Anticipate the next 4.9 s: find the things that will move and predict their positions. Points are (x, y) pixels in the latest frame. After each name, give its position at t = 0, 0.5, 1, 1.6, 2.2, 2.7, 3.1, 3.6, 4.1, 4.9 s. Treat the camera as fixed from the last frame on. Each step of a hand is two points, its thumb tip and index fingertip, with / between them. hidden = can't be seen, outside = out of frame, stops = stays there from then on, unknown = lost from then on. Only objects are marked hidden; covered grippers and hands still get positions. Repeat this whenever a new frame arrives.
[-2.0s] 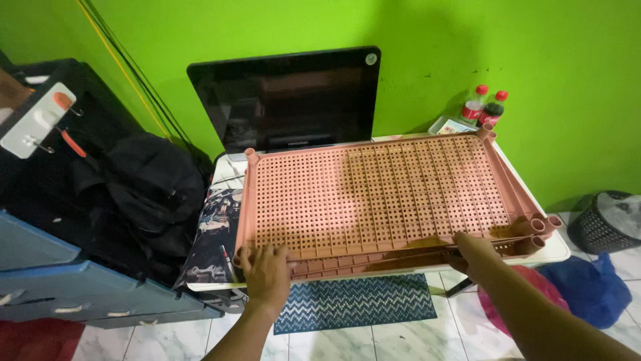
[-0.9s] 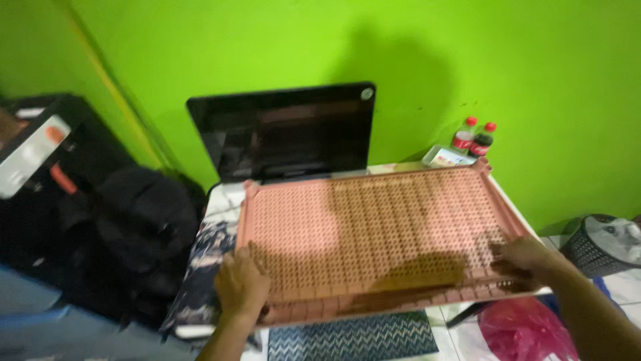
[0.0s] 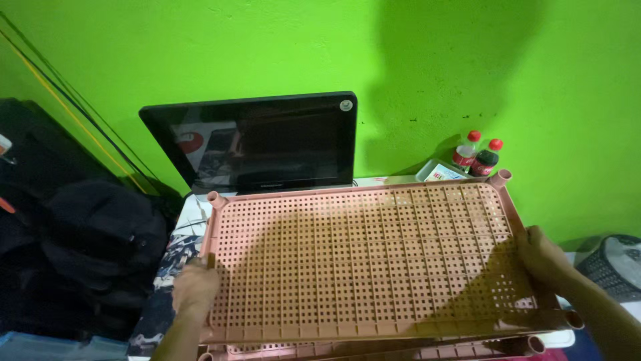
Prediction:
left hand: (210, 261)/(203, 262) (211, 250)/(209, 265) (220, 252)/(222, 268) (217, 253)/(202, 258) (219, 253)/(188, 252) (397, 271)/(396, 267) outside outside outside outside
right hand: (521, 228)/(525, 239) (524, 231)/(514, 234) (523, 220)/(524, 229) (513, 229)/(527, 240) (517, 227)/(537, 231) outside outside outside outside outside

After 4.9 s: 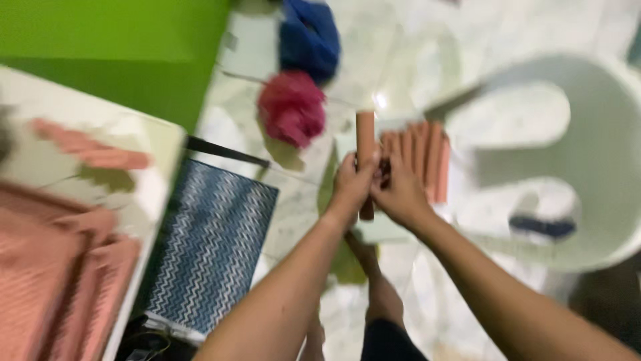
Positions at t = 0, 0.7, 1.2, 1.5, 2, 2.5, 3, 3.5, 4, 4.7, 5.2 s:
pink perforated plastic shelf panel: (30, 281) (30, 281) (30, 281) (30, 281) (25, 282) (36, 254) (34, 248) (34, 246) (34, 245) (34, 243) (85, 223)
pink plastic tube: (366, 163) outside outside outside outside outside outside outside outside outside outside
left hand: (378, 153)/(373, 159) outside outside outside outside outside outside outside outside outside outside
right hand: (365, 181)/(375, 157) outside outside outside outside outside outside outside outside outside outside

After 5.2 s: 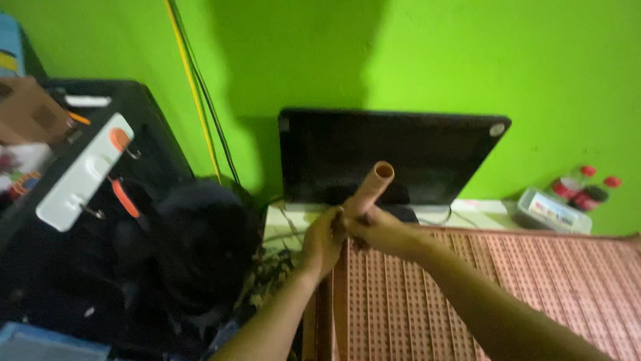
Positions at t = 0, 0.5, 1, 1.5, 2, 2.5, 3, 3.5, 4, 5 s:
pink perforated plastic shelf panel: (506, 306) (507, 336) (499, 334) (495, 319) (497, 312) (492, 305) (488, 307) (487, 302) (482, 302) (493, 330)
pink plastic tube: (365, 196) (359, 203) (347, 205) (347, 204) (346, 205) (347, 200) (344, 206) (341, 207) (346, 207) (346, 210)
left hand: (344, 227)/(345, 213) (346, 238)/(339, 219) (345, 235)/(340, 214) (341, 233)/(333, 222) (344, 234)/(332, 222) (341, 229)/(335, 219) (352, 236)/(337, 224) (351, 234)/(338, 219) (353, 236)/(342, 230) (349, 234)/(344, 225)
right hand: (345, 225)/(343, 222) (344, 235)/(339, 220) (338, 235)/(337, 220) (340, 234)/(330, 205) (343, 230)/(335, 213) (340, 230)/(346, 212) (344, 216)/(337, 202) (328, 201)/(332, 194) (337, 166)/(346, 190) (320, 201)/(331, 213)

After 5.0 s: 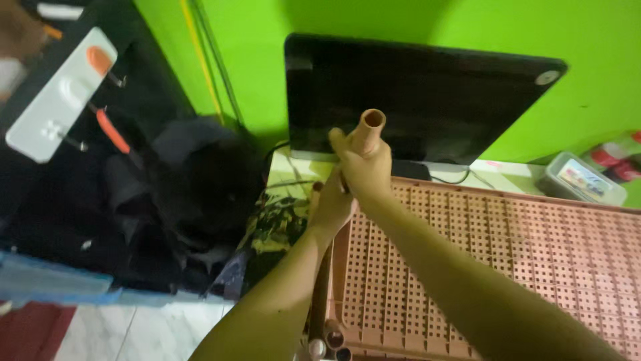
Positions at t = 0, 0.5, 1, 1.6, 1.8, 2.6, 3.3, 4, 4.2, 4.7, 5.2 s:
pink perforated plastic shelf panel: (501, 281) (512, 281) (507, 285) (487, 288) (487, 286) (484, 281) (506, 284) (517, 283) (512, 275) (501, 279) (488, 266)
pink plastic tube: (359, 152) (362, 156) (351, 157) (362, 152) (356, 158) (343, 165) (345, 169) (359, 163) (357, 161) (372, 151) (364, 150)
left hand: (360, 180)/(355, 171) (365, 185)/(344, 177) (368, 186)/(346, 173) (360, 189)/(339, 178) (367, 193)/(357, 193) (359, 193)/(355, 190) (358, 191)/(350, 175) (376, 197)/(360, 202) (376, 194)/(360, 181) (375, 186)/(363, 184) (379, 186)/(360, 187)
right hand: (331, 141)/(343, 155) (355, 174)/(349, 160) (388, 158)/(361, 124) (371, 168)/(346, 138) (333, 171)/(338, 164) (335, 196)/(331, 189) (319, 170)/(331, 174) (339, 187)/(336, 181) (337, 178)/(344, 179) (345, 143)/(356, 157) (339, 160)/(356, 162)

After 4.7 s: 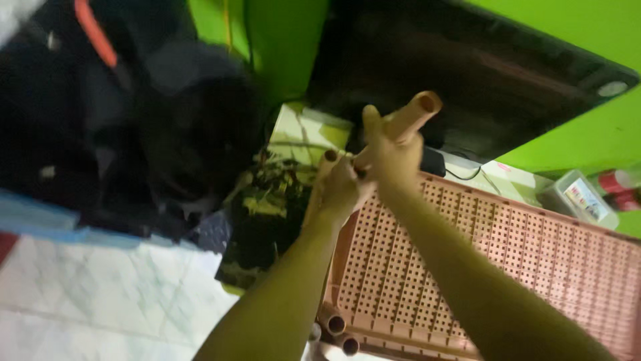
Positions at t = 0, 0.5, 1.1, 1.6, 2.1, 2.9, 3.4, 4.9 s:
pink perforated plastic shelf panel: (496, 291) (484, 275) (486, 279) (488, 278) (488, 286) (497, 284) (493, 279) (481, 273)
left hand: (386, 173)/(372, 167) (390, 173)/(366, 169) (392, 178)/(367, 173) (393, 179)/(364, 173) (395, 181)/(365, 174) (390, 178)/(380, 177) (392, 176)/(365, 176) (400, 176)/(365, 167)
right hand: (366, 119)/(374, 137) (358, 138)/(375, 143) (373, 159)/(363, 138) (364, 127)/(376, 140) (369, 165)/(366, 149) (363, 151)/(373, 140) (382, 157)/(384, 154) (366, 154)/(376, 144)

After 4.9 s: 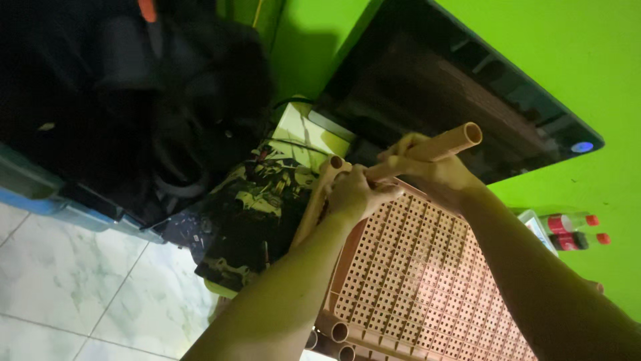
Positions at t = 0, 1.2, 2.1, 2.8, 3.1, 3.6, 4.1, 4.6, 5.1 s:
pink perforated plastic shelf panel: (461, 296) (470, 311) (452, 297) (416, 275) (412, 281) (426, 286) (444, 300) (460, 316) (477, 319)
pink plastic tube: (421, 154) (406, 156) (403, 149) (396, 160) (391, 154) (385, 151) (424, 157) (397, 158) (441, 164)
left hand: (402, 193)/(367, 177) (395, 192)/(383, 188) (391, 189)/(375, 169) (363, 192)/(349, 163) (348, 183)/(345, 157) (366, 187)/(362, 174) (380, 184)/(377, 174) (385, 190)/(381, 174) (404, 192)/(384, 173)
right hand: (389, 165)/(399, 158) (378, 169)/(383, 167) (403, 186)/(385, 174) (381, 146)/(383, 137) (378, 173)/(376, 159) (371, 153)/(373, 147) (409, 180)/(402, 174) (379, 150)/(377, 153) (416, 170)/(425, 164)

